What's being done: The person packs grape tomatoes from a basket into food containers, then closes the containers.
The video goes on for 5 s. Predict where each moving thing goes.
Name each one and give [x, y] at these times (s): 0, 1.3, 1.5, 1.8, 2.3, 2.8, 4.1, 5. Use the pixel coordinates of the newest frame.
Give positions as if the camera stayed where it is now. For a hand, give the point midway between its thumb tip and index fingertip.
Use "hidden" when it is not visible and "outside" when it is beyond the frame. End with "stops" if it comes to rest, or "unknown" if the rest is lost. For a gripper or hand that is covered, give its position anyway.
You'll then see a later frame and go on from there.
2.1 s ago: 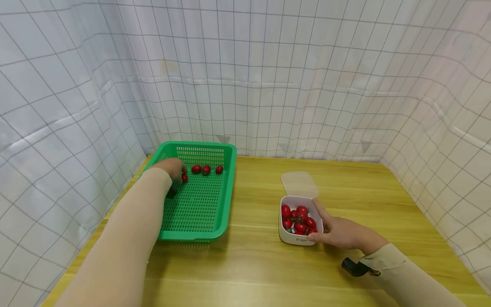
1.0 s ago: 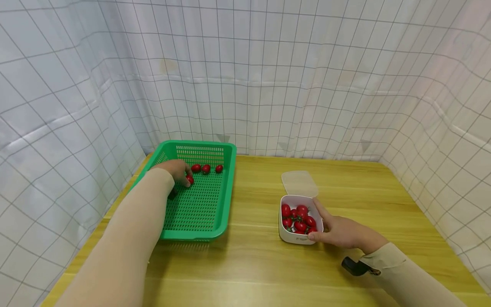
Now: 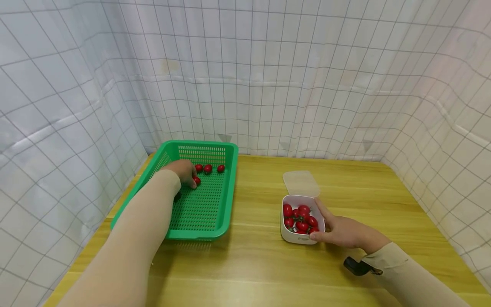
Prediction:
red grape tomato: [197, 182] [197, 182] [199, 176] [206, 164] [242, 163] [275, 178] [306, 204] [308, 209]
left hand: [189, 183] [190, 183] [191, 178] [199, 168] [234, 170] [266, 185] [296, 209] [299, 212]

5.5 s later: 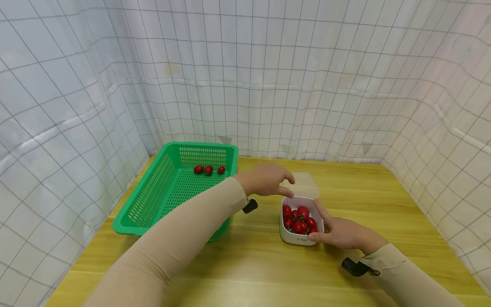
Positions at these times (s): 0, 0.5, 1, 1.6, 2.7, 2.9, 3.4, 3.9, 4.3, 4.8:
red grape tomato: [221, 171] [221, 171] [221, 171] [225, 175] [224, 177] [224, 177] [223, 167] [231, 156] [243, 157] [274, 175]
left hand: [285, 191] [227, 154] [214, 168] [217, 176] [217, 179] [217, 178] [217, 170] [225, 159] [237, 161] [266, 180]

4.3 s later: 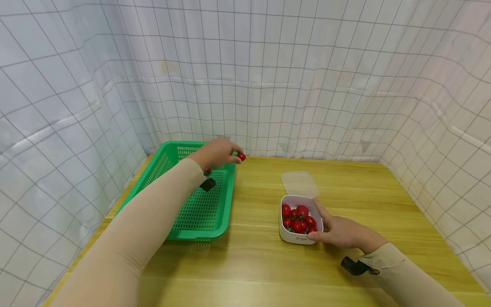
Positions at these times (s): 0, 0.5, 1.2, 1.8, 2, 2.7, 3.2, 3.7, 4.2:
red grape tomato: [242, 157] [273, 174] [297, 203] [298, 209] hidden hidden hidden hidden hidden
left hand: [236, 160] [266, 180] [288, 205] [293, 207] [291, 203] [247, 155] [203, 161] [202, 172] [206, 175]

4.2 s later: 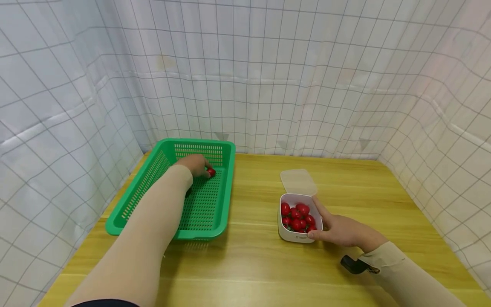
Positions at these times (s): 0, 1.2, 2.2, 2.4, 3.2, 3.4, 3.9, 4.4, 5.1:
red grape tomato: [212, 172] [212, 173] [211, 174] [211, 174] [212, 174] [213, 163] [240, 151] [283, 184] [291, 214]
left hand: [204, 173] [204, 174] [204, 174] [203, 174] [205, 173] [206, 164] [233, 154] [274, 187] [289, 206]

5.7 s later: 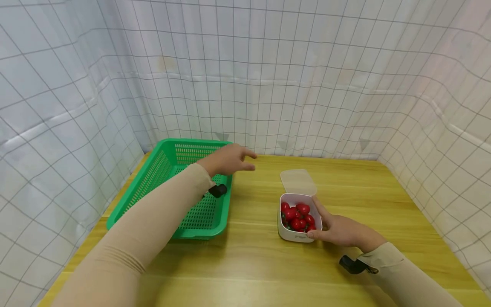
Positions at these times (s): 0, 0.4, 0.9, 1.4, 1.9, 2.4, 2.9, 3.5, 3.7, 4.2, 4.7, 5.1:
red grape tomato: [195, 167] [195, 167] [196, 166] [198, 170] [200, 171] [210, 154] [238, 145] [280, 176] [289, 187] [298, 199] [300, 205] hidden
left hand: [250, 164] [201, 154] [188, 165] [191, 171] [193, 171] [203, 157] [232, 148] [273, 181] [281, 194] [290, 203] [293, 201] [290, 195]

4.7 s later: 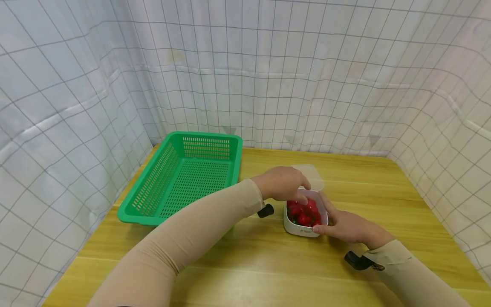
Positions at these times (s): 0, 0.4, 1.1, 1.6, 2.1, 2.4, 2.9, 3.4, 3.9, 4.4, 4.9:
translucent plastic container lid: [308, 177] [308, 177] [308, 177] [308, 177] [308, 177] [308, 177] [306, 177] [306, 175] [306, 171] [308, 161] [310, 156]
left hand: [299, 196] [296, 190] [288, 172] [290, 162] [281, 170] [278, 183] [282, 184] [283, 182] [285, 171] [287, 157] [287, 151]
right hand: [308, 209] [308, 210] [309, 207] [324, 181] [318, 174] [313, 176] [311, 179] [311, 179] [312, 176] [315, 165] [315, 158]

